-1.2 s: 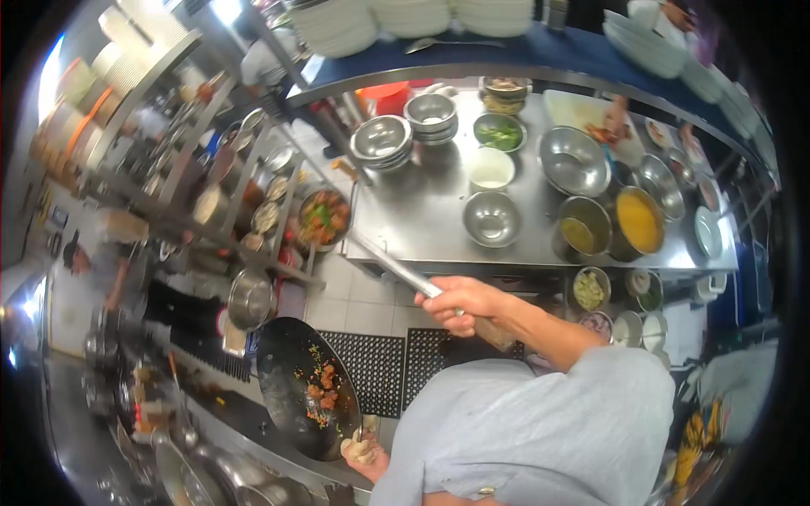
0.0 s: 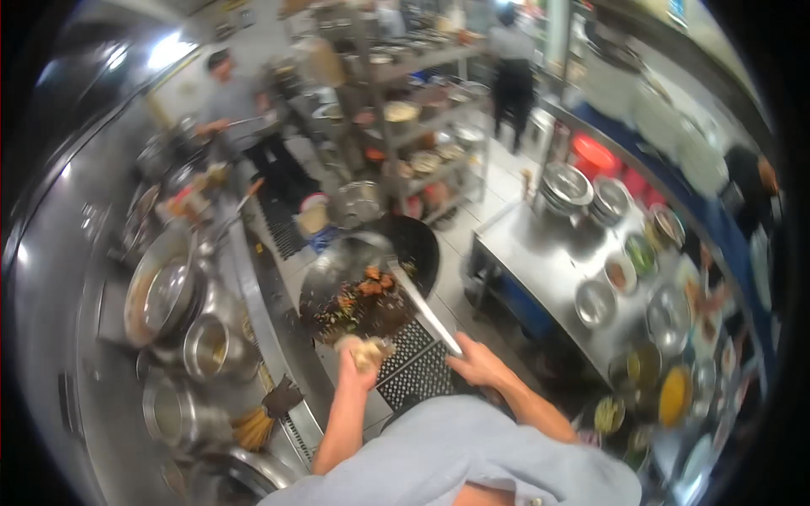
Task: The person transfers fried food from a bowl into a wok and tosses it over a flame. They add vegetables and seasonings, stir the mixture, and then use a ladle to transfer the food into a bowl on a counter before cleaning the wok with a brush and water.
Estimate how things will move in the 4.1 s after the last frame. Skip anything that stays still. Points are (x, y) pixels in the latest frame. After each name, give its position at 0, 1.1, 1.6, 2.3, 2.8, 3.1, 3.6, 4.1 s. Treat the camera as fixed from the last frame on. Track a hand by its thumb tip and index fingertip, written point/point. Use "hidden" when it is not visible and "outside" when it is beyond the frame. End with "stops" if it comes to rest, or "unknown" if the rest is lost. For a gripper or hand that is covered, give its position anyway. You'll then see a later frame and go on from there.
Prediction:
black wok: (370, 281) (382, 312) (364, 292) (373, 305) (369, 290) (375, 307) (353, 287) (401, 321)
long steel ladle with wooden grip: (408, 288) (390, 330) (422, 274) (386, 321) (371, 305) (387, 333) (386, 323) (462, 311)
beige cloth rag: (366, 350) (372, 369) (370, 370) (359, 359) (354, 339) (354, 359) (354, 340) (380, 370)
second portion of stir-fried meat and vegetables: (367, 288) (356, 311) (383, 249) (344, 303) (333, 280) (340, 315) (344, 300) (419, 253)
left hand: (355, 342)/(360, 340) (373, 359)/(376, 363) (377, 366)/(377, 358) (362, 349)/(362, 349) (362, 337)/(351, 329) (357, 352)/(358, 354) (366, 339)/(339, 334) (390, 368)/(386, 364)
right hand: (450, 359)/(454, 343) (414, 344)/(412, 348) (443, 312)/(448, 309) (418, 333)/(412, 337) (401, 332)/(399, 334) (424, 347)/(420, 351) (414, 348)/(414, 349) (495, 359)/(487, 359)

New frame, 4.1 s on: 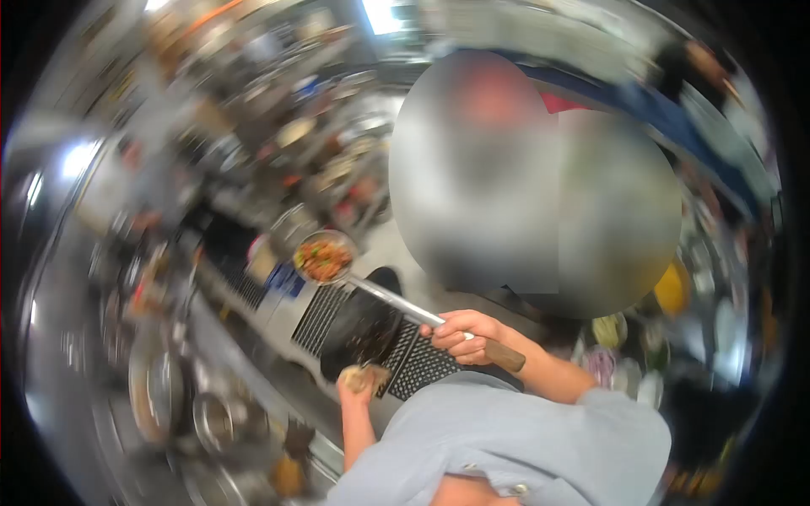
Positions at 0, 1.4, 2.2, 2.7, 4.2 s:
black wok: (362, 325) (355, 325) (238, 496) outside outside
long steel ladle with wooden grip: (386, 296) (547, 185) (253, 401) (218, 495) (192, 482)
beige cloth rag: (362, 378) (357, 362) outside outside outside
left hand: (371, 372)/(365, 370) (341, 354)/(345, 350) outside outside outside
right hand: (441, 329)/(431, 332) (564, 258)/(567, 240) (324, 392)/(315, 394) (271, 476)/(270, 473) (183, 471)/(193, 475)

